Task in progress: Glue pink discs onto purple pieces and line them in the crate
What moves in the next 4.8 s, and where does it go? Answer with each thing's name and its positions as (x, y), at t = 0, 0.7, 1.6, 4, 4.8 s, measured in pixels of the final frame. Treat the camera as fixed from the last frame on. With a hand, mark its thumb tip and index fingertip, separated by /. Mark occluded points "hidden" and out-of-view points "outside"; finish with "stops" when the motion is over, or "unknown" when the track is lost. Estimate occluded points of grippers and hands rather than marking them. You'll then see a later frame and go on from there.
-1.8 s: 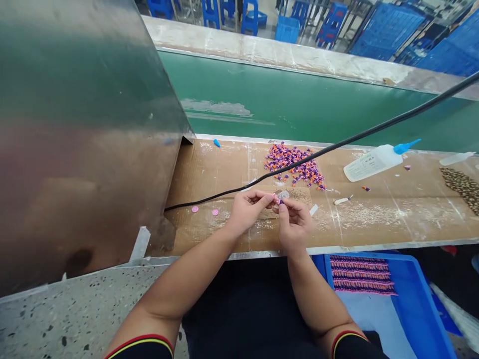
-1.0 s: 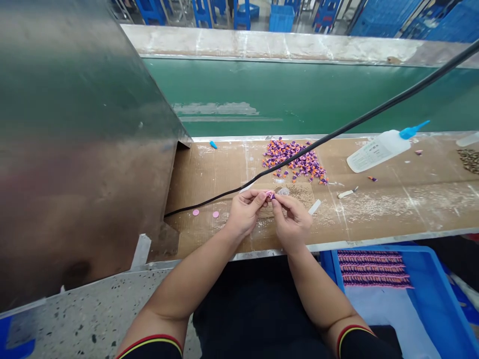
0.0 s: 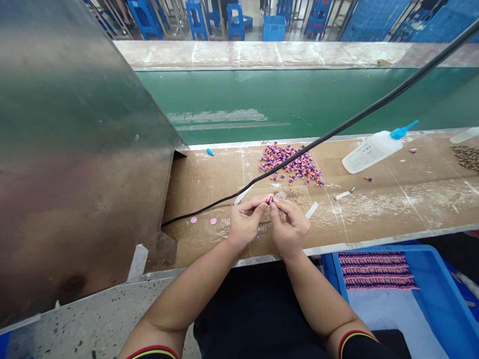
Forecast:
pink disc: (268, 199) (328, 202) (395, 224) hidden hidden
small purple and orange piece: (270, 199) (332, 203) (402, 225) hidden hidden
left hand: (271, 202)/(271, 198) (267, 199)/(266, 195) (272, 194)/(259, 195) unknown
right hand: (273, 203)/(268, 200) (330, 203)/(327, 203) (394, 227)/(390, 223) (298, 181)/(290, 183) unknown

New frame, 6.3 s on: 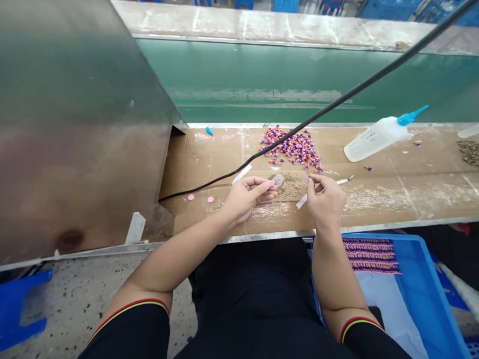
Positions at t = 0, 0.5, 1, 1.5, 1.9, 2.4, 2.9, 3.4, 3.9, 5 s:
pink disc: (272, 183) (269, 188) (268, 186) (269, 187) (267, 188) (313, 194) (317, 204) (357, 268) (343, 276) (342, 282)
small purple and orange piece: (309, 177) (273, 189) (271, 188) (270, 188) (269, 189) (315, 196) (319, 205) (359, 270) (345, 278) (344, 283)
left hand: (275, 184)/(271, 186) (273, 183)/(267, 186) (270, 186)/(268, 186) (270, 190)/(271, 187) (268, 189)/(267, 187) (272, 195)/(277, 188) (269, 189)/(271, 187) (277, 188)/(268, 181) (269, 186)/(266, 177) (269, 186)/(269, 178)
right hand: (308, 179)/(304, 179) (275, 192)/(270, 186) (272, 192)/(271, 182) (272, 192)/(267, 187) (270, 193)/(266, 186) (316, 196)/(310, 196) (317, 207)/(314, 202) (357, 270)/(352, 270) (343, 281)/(337, 274) (343, 285)/(340, 280)

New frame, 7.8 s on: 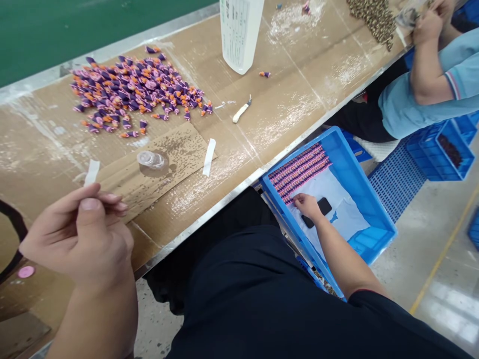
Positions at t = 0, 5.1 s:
right hand: (295, 201)/(291, 202) (143, 154)/(144, 162)

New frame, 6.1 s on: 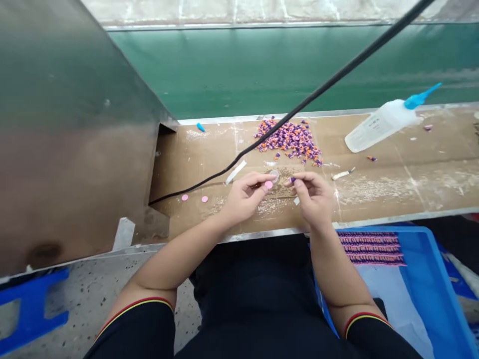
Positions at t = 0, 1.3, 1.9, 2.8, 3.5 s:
pink disc: (269, 184) (258, 182) (260, 182) (271, 189) (321, 194)
small purple and orange piece: (293, 181) (261, 183) (263, 183) (274, 189) (325, 195)
left hand: (276, 186)/(278, 178) (256, 181)/(257, 181) (260, 186)/(262, 183) (268, 200)/(270, 182) (258, 184)/(260, 176)
right hand: (297, 179)/(292, 178) (263, 186)/(258, 182) (263, 186)/(259, 185) (275, 191)/(272, 188) (323, 197)/(319, 192)

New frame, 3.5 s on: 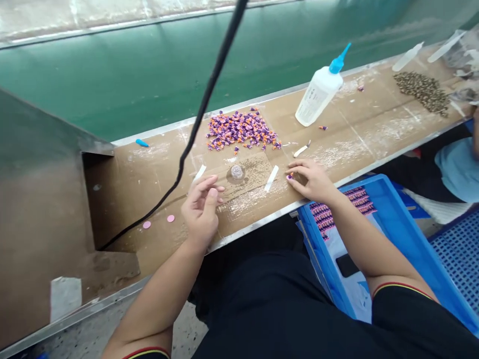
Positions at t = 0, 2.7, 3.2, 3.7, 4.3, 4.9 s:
pink disc: hidden hidden hidden (103, 352) (227, 176) (231, 182)
small purple and orange piece: hidden hidden (248, 170) (237, 169) (250, 180) (245, 179)
left hand: (215, 188)/(217, 179) outside unknown

